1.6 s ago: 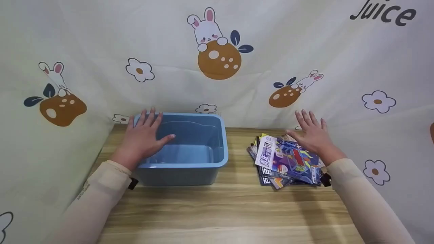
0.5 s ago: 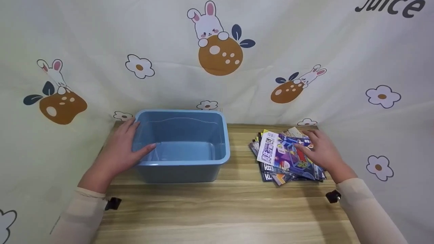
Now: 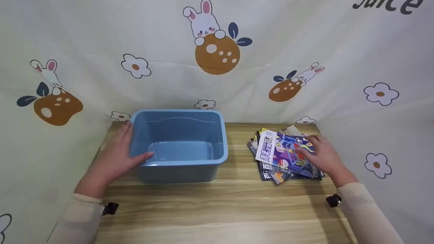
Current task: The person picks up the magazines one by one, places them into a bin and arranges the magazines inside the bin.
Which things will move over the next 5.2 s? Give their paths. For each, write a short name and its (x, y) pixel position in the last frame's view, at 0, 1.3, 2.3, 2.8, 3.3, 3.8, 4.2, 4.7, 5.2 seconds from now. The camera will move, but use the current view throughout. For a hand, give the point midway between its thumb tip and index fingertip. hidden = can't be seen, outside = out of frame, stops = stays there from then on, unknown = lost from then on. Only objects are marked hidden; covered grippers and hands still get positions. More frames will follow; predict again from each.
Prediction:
purple illustrated magazine: (287, 152) (288, 154) (290, 153) (292, 152) (294, 148) (289, 134) (275, 127) (247, 122) (224, 121)
right hand: (298, 145) (308, 155) (308, 154) (309, 150) (313, 146) (311, 135) (299, 126) (272, 119) (250, 115)

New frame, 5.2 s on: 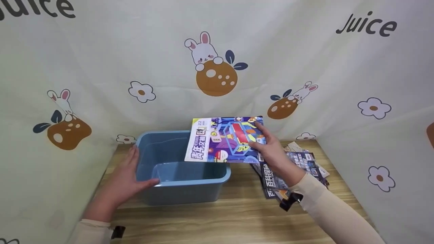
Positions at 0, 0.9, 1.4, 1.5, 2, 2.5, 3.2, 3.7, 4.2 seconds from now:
purple illustrated magazine: (226, 140) (192, 149) (184, 154) (183, 154) (179, 156) (183, 160) (189, 170) stops
right hand: (250, 133) (214, 138) (204, 141) (202, 141) (197, 143) (195, 145) (216, 145) (274, 159) (301, 164)

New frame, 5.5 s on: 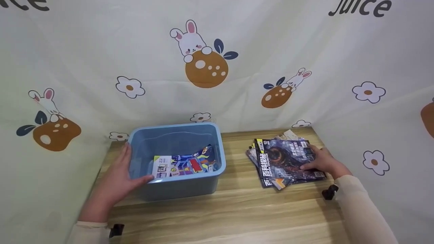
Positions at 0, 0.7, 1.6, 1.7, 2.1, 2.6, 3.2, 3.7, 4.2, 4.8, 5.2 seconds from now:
dark science magazine: (288, 159) (287, 156) (282, 146) (280, 145) (273, 139) (265, 132) (248, 130) (230, 132) (214, 135) (194, 142) (186, 144)
right hand: (301, 158) (302, 153) (298, 144) (297, 142) (292, 137) (285, 130) (269, 128) (252, 128) (234, 130) (214, 134) (205, 135)

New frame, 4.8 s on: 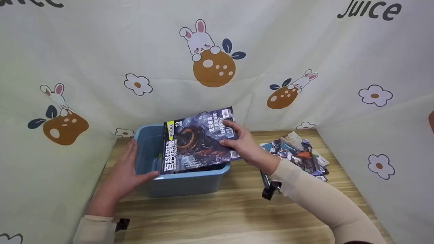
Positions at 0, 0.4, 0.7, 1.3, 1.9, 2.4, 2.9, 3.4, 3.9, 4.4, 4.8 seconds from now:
dark science magazine: (200, 140) (192, 142) (186, 144) (181, 147) (180, 148) (182, 148) (183, 154) stops
right hand: (219, 133) (210, 134) (202, 137) (195, 140) (194, 140) (201, 135) (234, 132) (269, 145) (292, 148) (299, 149) (298, 151)

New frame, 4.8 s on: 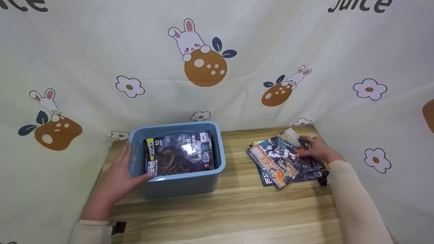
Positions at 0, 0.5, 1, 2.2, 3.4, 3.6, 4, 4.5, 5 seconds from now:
orange and teal comic magazine: (285, 155) (285, 155) (285, 155) (281, 152) (263, 133) (257, 133) (245, 131) (225, 134) (207, 137)
right hand: (295, 147) (294, 147) (294, 144) (295, 141) (287, 128) (282, 126) (269, 125) (249, 126) (230, 127)

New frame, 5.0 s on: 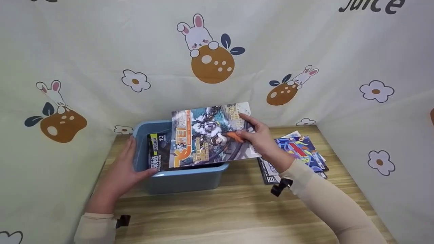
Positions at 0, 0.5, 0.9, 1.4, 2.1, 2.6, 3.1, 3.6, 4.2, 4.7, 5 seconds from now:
orange and teal comic magazine: (213, 134) (201, 136) (188, 138) (183, 141) (181, 143) (182, 144) (186, 148) (187, 152) stops
right hand: (235, 125) (221, 126) (210, 128) (203, 131) (198, 134) (197, 135) (201, 132) (231, 130) (283, 141) (305, 150) (303, 151)

